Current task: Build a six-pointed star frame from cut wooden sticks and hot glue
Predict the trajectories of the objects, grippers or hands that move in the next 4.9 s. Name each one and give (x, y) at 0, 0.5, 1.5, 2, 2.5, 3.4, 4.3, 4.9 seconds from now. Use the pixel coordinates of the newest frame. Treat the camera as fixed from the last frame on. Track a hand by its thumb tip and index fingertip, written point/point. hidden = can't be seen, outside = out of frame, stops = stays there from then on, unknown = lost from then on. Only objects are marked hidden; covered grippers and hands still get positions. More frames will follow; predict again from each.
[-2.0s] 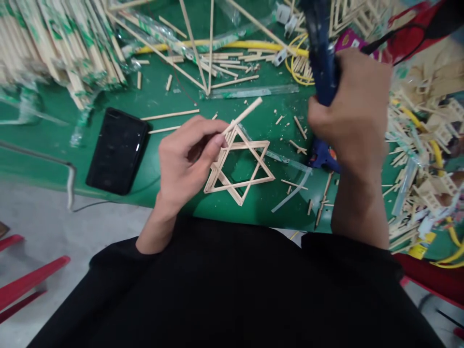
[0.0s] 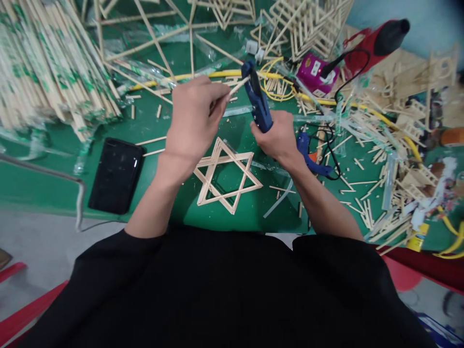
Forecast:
blue ratchet cutter: (257, 99) (252, 101) (256, 95) (260, 94) (264, 97) (261, 107) (240, 110) (239, 111)
short wooden sticks: (233, 90) (234, 81) (217, 90) (208, 94) (206, 105) (205, 107) (207, 114) hidden
left hand: (228, 93)/(223, 117) (234, 88)/(228, 106) (190, 146)/(193, 146) (217, 86)/(222, 98) (208, 93)/(222, 101) (210, 105)/(213, 118) (216, 121)/(213, 130) (212, 120)/(214, 126)
right hand: (250, 123)/(260, 131) (249, 124)/(263, 129) (248, 120)/(261, 129) (247, 117)/(261, 130) (250, 119)/(264, 133) (249, 129)/(259, 134) (256, 119)/(250, 107) (248, 105)/(254, 113)

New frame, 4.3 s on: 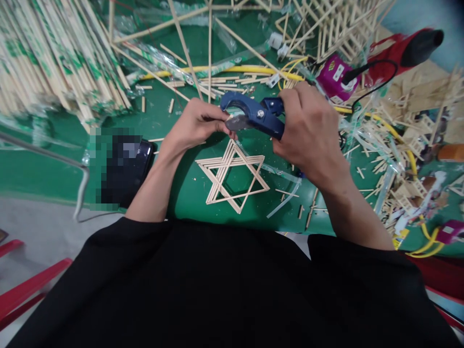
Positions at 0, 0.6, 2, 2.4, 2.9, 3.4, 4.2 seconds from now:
blue ratchet cutter: (261, 115) (261, 118) (253, 114) (281, 104) (280, 106) (279, 115) (255, 114)
short wooden sticks: (228, 118) hidden (225, 105) (210, 120) (198, 120) (208, 110) (215, 115)
left hand: (236, 126)/(231, 134) (232, 124)/(233, 130) (223, 110)/(222, 127) (208, 133)/(208, 134) (202, 128)/(205, 120) (223, 115)/(227, 114) (225, 119)/(223, 130)
right hand: (275, 126)/(272, 113) (272, 113)/(276, 122) (252, 134)/(266, 138) (265, 131)/(273, 142) (263, 132)/(274, 142) (266, 138)/(272, 142) (262, 131)/(264, 114)

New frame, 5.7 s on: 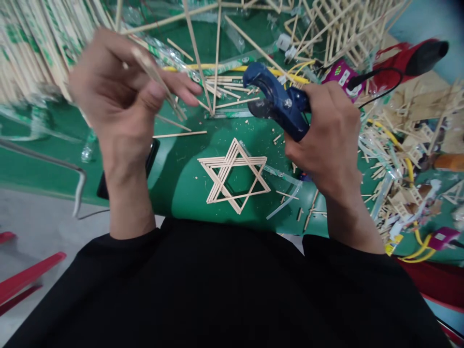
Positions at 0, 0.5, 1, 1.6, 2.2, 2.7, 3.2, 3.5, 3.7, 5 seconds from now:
blue ratchet cutter: (283, 102) (277, 105) (262, 112) (262, 114) (265, 114) (265, 114) (264, 118) (262, 121) (263, 119) (269, 120)
short wooden sticks: (156, 79) (237, 111) (231, 115) (231, 114) (232, 115) (233, 115) hidden hidden hidden (236, 122)
left hand: (154, 79)/(169, 69) (246, 118)/(244, 126) (240, 115)/(235, 134) (240, 117)/(239, 134) (242, 122)/(240, 136) (241, 121)/(240, 132) (241, 119)/(238, 137) (241, 120)/(243, 132) (241, 121)/(241, 136) (243, 125)/(237, 138)
right hand: (284, 123)/(292, 95) (281, 125)/(291, 95) (268, 121)/(272, 106) (273, 127)/(276, 111) (284, 128)/(284, 110) (283, 128)/(283, 111) (281, 117)/(280, 119) (284, 119)/(279, 120) (283, 116)/(278, 120) (281, 126)/(287, 118)

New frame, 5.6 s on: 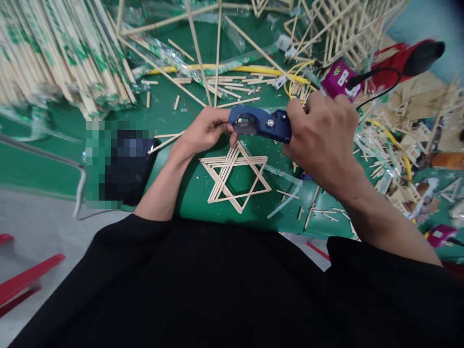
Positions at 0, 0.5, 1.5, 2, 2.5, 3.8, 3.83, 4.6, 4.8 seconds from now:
blue ratchet cutter: (268, 123) (264, 120) (291, 104) (292, 117) (296, 122) (282, 117) (280, 116) (271, 116) (271, 117)
short wooden sticks: hidden hidden (212, 108) (178, 121) hidden (208, 117) (210, 117) (206, 117) (203, 122)
thin wooden stick: (167, 136) (167, 136) (167, 136) (167, 136) (184, 134) hidden hidden hidden hidden
left hand: (241, 127)/(237, 139) (236, 124)/(232, 140) (219, 116)/(226, 119) (179, 122)/(179, 124) (189, 131)/(196, 132) (219, 120)/(223, 116) (220, 121)/(223, 116) (216, 121)/(218, 122) (218, 121)/(217, 123)
right hand: (293, 122)/(289, 118) (294, 114)/(287, 113) (295, 130)/(302, 110) (294, 138)/(295, 115) (297, 142)/(297, 120) (285, 138)/(283, 114) (284, 137)/(282, 114) (272, 133)/(270, 116) (275, 135)/(273, 116)

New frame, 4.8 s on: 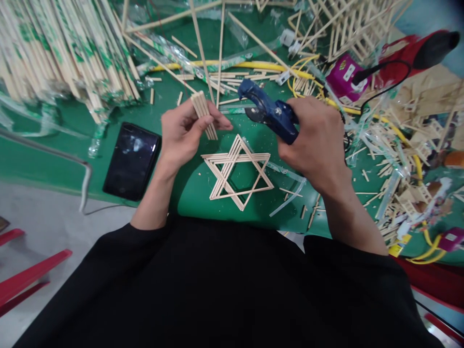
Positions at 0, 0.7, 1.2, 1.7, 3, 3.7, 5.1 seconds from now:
blue ratchet cutter: (274, 111) (277, 112) (257, 109) (244, 117) (253, 103) (251, 107) (275, 105)
short wooden sticks: (204, 115) (198, 113) (210, 116) (214, 115) (231, 91) (226, 97) (203, 120)
left hand: (219, 113)/(219, 117) (223, 118)/(224, 116) (214, 120)/(222, 115) (211, 129)/(220, 119) (220, 105)/(229, 104) (215, 109)/(227, 112) (216, 123)/(213, 128)
right hand: (278, 130)/(276, 110) (282, 135)/(279, 109) (264, 129)/(273, 112) (260, 129)/(261, 119) (260, 127)/(260, 130) (255, 127)/(258, 133) (270, 124)/(282, 120)

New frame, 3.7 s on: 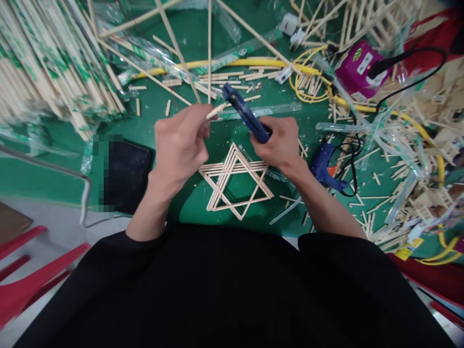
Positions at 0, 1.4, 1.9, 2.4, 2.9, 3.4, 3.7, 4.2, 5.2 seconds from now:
blue ratchet cutter: (246, 115) (271, 115) (349, 98) (311, 112) (297, 89) (287, 97) stops
short wooden sticks: (215, 111) (188, 144) (266, 162) (218, 170) (192, 158) (204, 158) (237, 185) (205, 149) (237, 177)
left hand: (204, 126)/(218, 127) (202, 149)/(203, 147) (286, 175)/(280, 166) (240, 174)/(244, 151) (198, 159)/(213, 150) (205, 165)/(214, 165) (229, 185)/(237, 182) (199, 162)/(205, 150) (229, 180)/(231, 176)
right hand: (252, 135)/(255, 141) (267, 137)/(281, 129) (366, 155)/(328, 133) (321, 146)/(303, 134) (308, 109)/(296, 109) (294, 115)/(294, 113) (247, 193)/(237, 186) (317, 185)/(328, 161) (252, 177)/(250, 177)

